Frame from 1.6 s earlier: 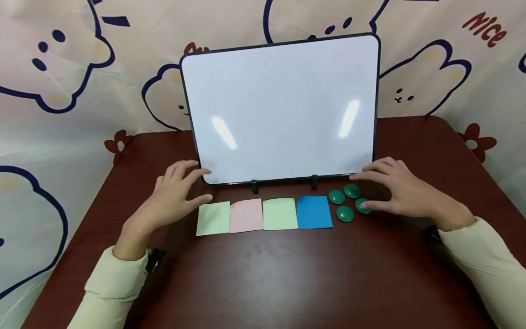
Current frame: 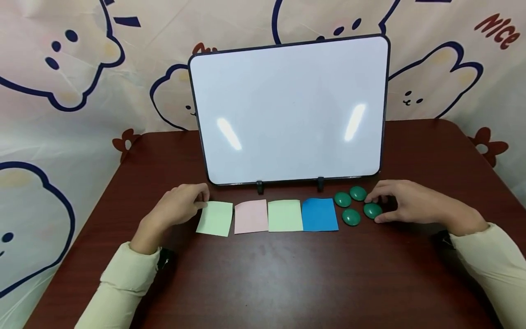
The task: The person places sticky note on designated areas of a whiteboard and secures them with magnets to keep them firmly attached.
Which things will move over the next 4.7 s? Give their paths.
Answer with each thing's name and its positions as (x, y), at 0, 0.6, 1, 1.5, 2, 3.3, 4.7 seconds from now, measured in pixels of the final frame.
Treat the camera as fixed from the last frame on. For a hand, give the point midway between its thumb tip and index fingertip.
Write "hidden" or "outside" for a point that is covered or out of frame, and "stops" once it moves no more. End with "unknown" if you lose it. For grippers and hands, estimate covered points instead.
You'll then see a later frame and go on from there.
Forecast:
light green sticky note: (215, 218) (215, 209) (215, 199) (221, 181) (225, 172) (237, 164) hidden
round green magnet: (372, 210) (371, 209) (371, 208) (370, 204) (371, 205) (366, 194) (327, 194)
left hand: (201, 205) (195, 196) (195, 189) (199, 175) (203, 162) (215, 153) unknown
right hand: (364, 214) (363, 211) (363, 210) (363, 206) (363, 207) (361, 197) (322, 198)

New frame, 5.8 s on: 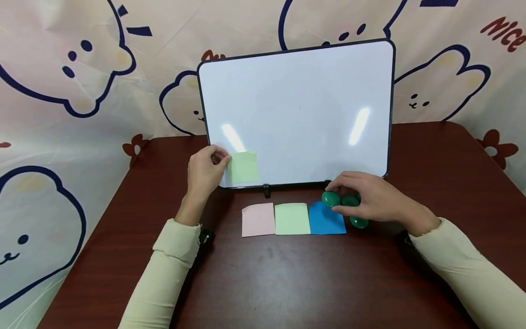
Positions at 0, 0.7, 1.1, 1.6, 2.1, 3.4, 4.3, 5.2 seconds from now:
round green magnet: (330, 198) (332, 197) (326, 197) (312, 199) (308, 199) (274, 197) (256, 188) (246, 169)
right hand: (325, 202) (326, 200) (319, 200) (306, 202) (302, 202) (269, 200) (251, 190) (241, 171)

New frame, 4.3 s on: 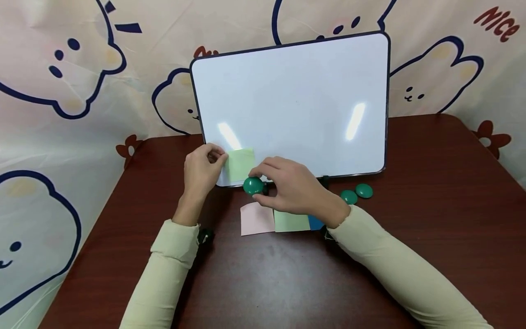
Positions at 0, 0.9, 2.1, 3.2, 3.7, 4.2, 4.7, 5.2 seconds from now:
round green magnet: (253, 186) (243, 167) (237, 155) stops
left hand: (219, 155) (219, 154) (219, 154) (220, 155) (221, 160) (240, 183) (244, 205) (244, 209)
right hand: (249, 188) (238, 169) (231, 156) (251, 179) (269, 189) (292, 192) (320, 189) (347, 189)

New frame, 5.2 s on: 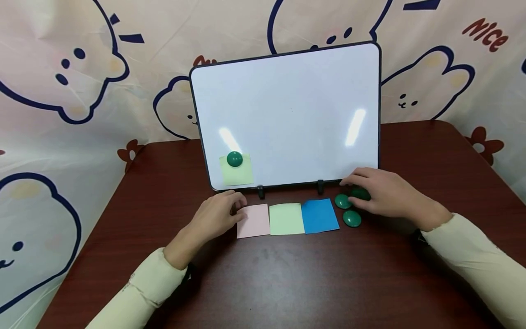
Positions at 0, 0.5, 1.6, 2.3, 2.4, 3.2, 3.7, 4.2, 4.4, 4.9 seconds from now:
pink sticky note: (253, 221) (253, 221) (253, 211) (252, 205) (252, 205) (253, 194) (256, 189) (259, 184) (260, 181) (263, 170)
round green magnet: (359, 194) (359, 194) (359, 196) (360, 193) (360, 193) (360, 190) (357, 188) (350, 186) stops
left hand: (240, 212) (240, 213) (237, 200) (235, 195) (235, 195) (233, 183) (236, 179) (240, 174) (240, 171) (242, 161)
right hand: (341, 193) (353, 197) (353, 198) (354, 195) (354, 196) (354, 192) (350, 190) (345, 189) stops

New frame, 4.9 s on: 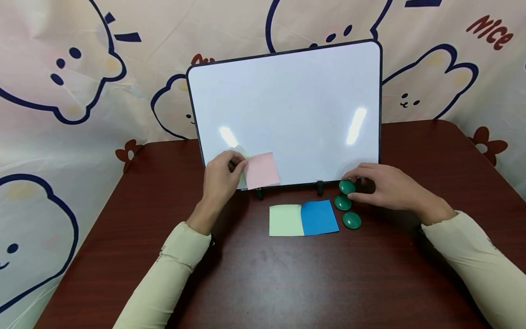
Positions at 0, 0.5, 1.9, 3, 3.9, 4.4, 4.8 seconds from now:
round green magnet: (348, 186) (348, 186) (340, 190) (328, 197) (312, 204) (302, 207) (289, 210)
left hand: (240, 161) (247, 156) stops
right hand: (341, 189) (342, 189) (335, 193) (321, 201) (306, 207) (296, 211) (283, 213)

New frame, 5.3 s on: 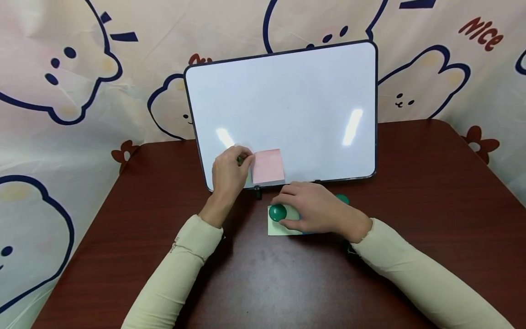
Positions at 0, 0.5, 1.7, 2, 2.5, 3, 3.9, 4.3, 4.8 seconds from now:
round green magnet: (278, 212) (267, 195) (260, 147) (263, 148) (264, 154) stops
right hand: (271, 215) (262, 198) (255, 150) (258, 151) (258, 156) (258, 156) (271, 155) (291, 175) (322, 189)

